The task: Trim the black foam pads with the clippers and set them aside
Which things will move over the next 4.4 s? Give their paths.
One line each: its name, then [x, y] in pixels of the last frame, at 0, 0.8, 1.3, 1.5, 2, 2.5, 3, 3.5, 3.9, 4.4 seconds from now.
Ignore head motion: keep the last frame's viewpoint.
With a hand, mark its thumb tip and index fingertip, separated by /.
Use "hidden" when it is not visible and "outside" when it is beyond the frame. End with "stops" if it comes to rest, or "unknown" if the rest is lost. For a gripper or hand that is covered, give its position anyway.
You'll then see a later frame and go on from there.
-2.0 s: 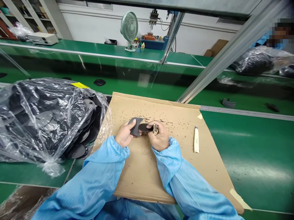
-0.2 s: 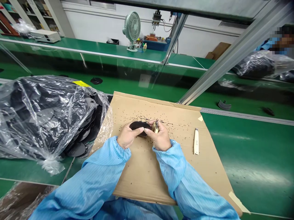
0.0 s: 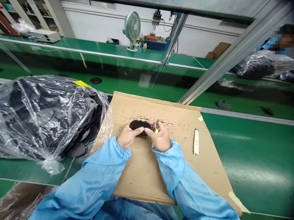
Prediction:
metal clippers with cream handles: [156, 126] [153, 131] [152, 133] [153, 133] [156, 127] [155, 127] [152, 80] [149, 122] [153, 133] [152, 133]
stack of black foam pads: [140, 128] [140, 128] [140, 128] [140, 128] [142, 123] [144, 124] [151, 81] [139, 92] stops
left hand: [144, 128]/[144, 124] [142, 125]/[141, 127] [143, 126]/[143, 128] [143, 126]/[143, 128] [142, 124]/[141, 119] [143, 125]/[140, 119] [141, 120]/[136, 118] [141, 120]/[139, 120] [149, 130]/[145, 125] [152, 141]/[149, 128]
right hand: [144, 128]/[149, 124] [147, 129]/[146, 127] [146, 130]/[145, 129] [146, 130]/[145, 128] [149, 125]/[149, 123] [147, 126]/[148, 122] [145, 82]/[149, 82] [141, 122]/[142, 118] [148, 131]/[146, 131] [144, 133]/[144, 130]

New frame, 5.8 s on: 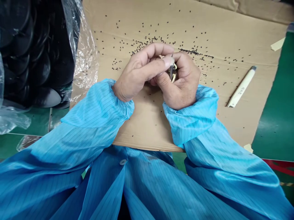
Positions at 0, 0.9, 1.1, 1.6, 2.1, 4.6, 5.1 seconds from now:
metal clippers with cream handles: [172, 70] [171, 67] [171, 66] [171, 66] [170, 68] hidden outside
left hand: [172, 59]/[173, 55] [173, 73]/[176, 54] [173, 72]/[175, 55] [175, 74]/[176, 55] [176, 79]/[176, 55] [178, 53]/[166, 55] [156, 31]/[147, 38]

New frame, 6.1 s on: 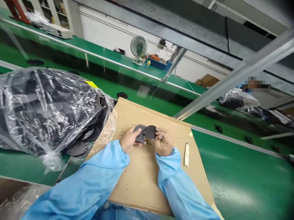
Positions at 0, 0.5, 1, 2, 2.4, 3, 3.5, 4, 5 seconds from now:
metal clippers with cream handles: [161, 139] [160, 139] [157, 139] [159, 143] [158, 146] [155, 139] [156, 144] [156, 146] [155, 146]
stack of black foam pads: [140, 134] [143, 130] [144, 133] [147, 137] [141, 132] [139, 131] [145, 137] [146, 139] [146, 140]
left hand: [143, 128]/[143, 128] [145, 132]/[142, 126] [147, 135]/[145, 129] [150, 140]/[146, 136] [142, 130]/[142, 130] [141, 129]/[140, 127] [147, 136]/[147, 134] [149, 137]/[149, 137] [149, 136]/[149, 139]
right hand: [158, 135]/[155, 134] [155, 135]/[154, 131] [150, 136]/[150, 133] [150, 138]/[152, 139] [153, 137]/[153, 135] [151, 140]/[154, 129] [151, 143]/[151, 140] stops

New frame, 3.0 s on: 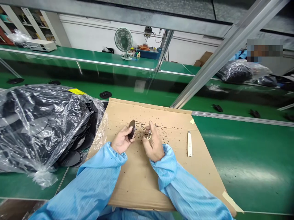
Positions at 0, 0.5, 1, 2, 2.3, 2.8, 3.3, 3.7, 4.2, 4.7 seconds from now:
metal clippers with cream handles: [149, 135] [149, 140] [149, 142] [148, 143] [146, 138] [144, 137] [144, 137] [145, 137] [154, 137] [141, 136]
stack of black foam pads: [131, 130] [137, 135] [139, 137] [138, 138] [133, 132] [133, 132] [133, 133] [133, 132] [131, 130] [129, 132]
left hand: [133, 128]/[132, 125] [139, 133]/[140, 131] [140, 135]/[142, 134] [139, 134]/[142, 136] [136, 129]/[135, 127] [137, 130]/[135, 126] [138, 130]/[135, 126] [137, 129]/[134, 125] [132, 126]/[130, 125] [131, 124]/[131, 124]
right hand: [145, 137]/[146, 124] [144, 140]/[143, 138] [144, 140]/[143, 138] [143, 140]/[142, 139] [143, 137]/[142, 135] [145, 139]/[142, 135] [146, 140]/[143, 137] [145, 138]/[143, 139] [144, 133]/[152, 125] [139, 140]/[138, 131]

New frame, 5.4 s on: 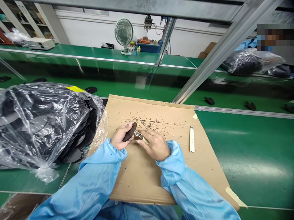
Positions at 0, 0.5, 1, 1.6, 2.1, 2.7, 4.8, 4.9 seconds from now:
metal clippers with cream handles: [138, 135] [139, 137] [152, 131] [156, 128] [150, 132] [145, 91] hidden hidden
stack of black foam pads: [130, 132] [132, 133] [133, 125] [133, 129] [131, 141] [116, 87] stops
left hand: [134, 123]/[132, 124] [136, 124]/[134, 125] [133, 123]/[131, 119] [137, 128]/[135, 122] [139, 128]/[138, 127] [132, 120]/[134, 121] [140, 127]/[139, 127] [140, 127]/[139, 127]
right hand: [137, 140]/[137, 132] [140, 140]/[137, 134] [150, 127]/[143, 127] [147, 130]/[149, 124] [142, 137]/[144, 135] [146, 95]/[144, 91] unknown

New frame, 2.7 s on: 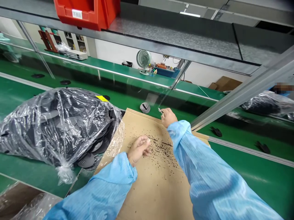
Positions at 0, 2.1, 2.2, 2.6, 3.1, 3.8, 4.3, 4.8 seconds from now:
metal clippers with cream handles: [162, 112] hidden hidden [220, 135] [200, 139] [159, 148] [157, 150] [156, 149]
stack of black foam pads: [216, 131] [216, 131] [217, 131] [221, 131] [195, 134] [144, 140] stops
left hand: [150, 139]/[149, 139] [155, 147]/[152, 146] [154, 147]/[152, 146] [154, 146]/[152, 146] [146, 137]/[151, 145] [144, 137]/[144, 133] stops

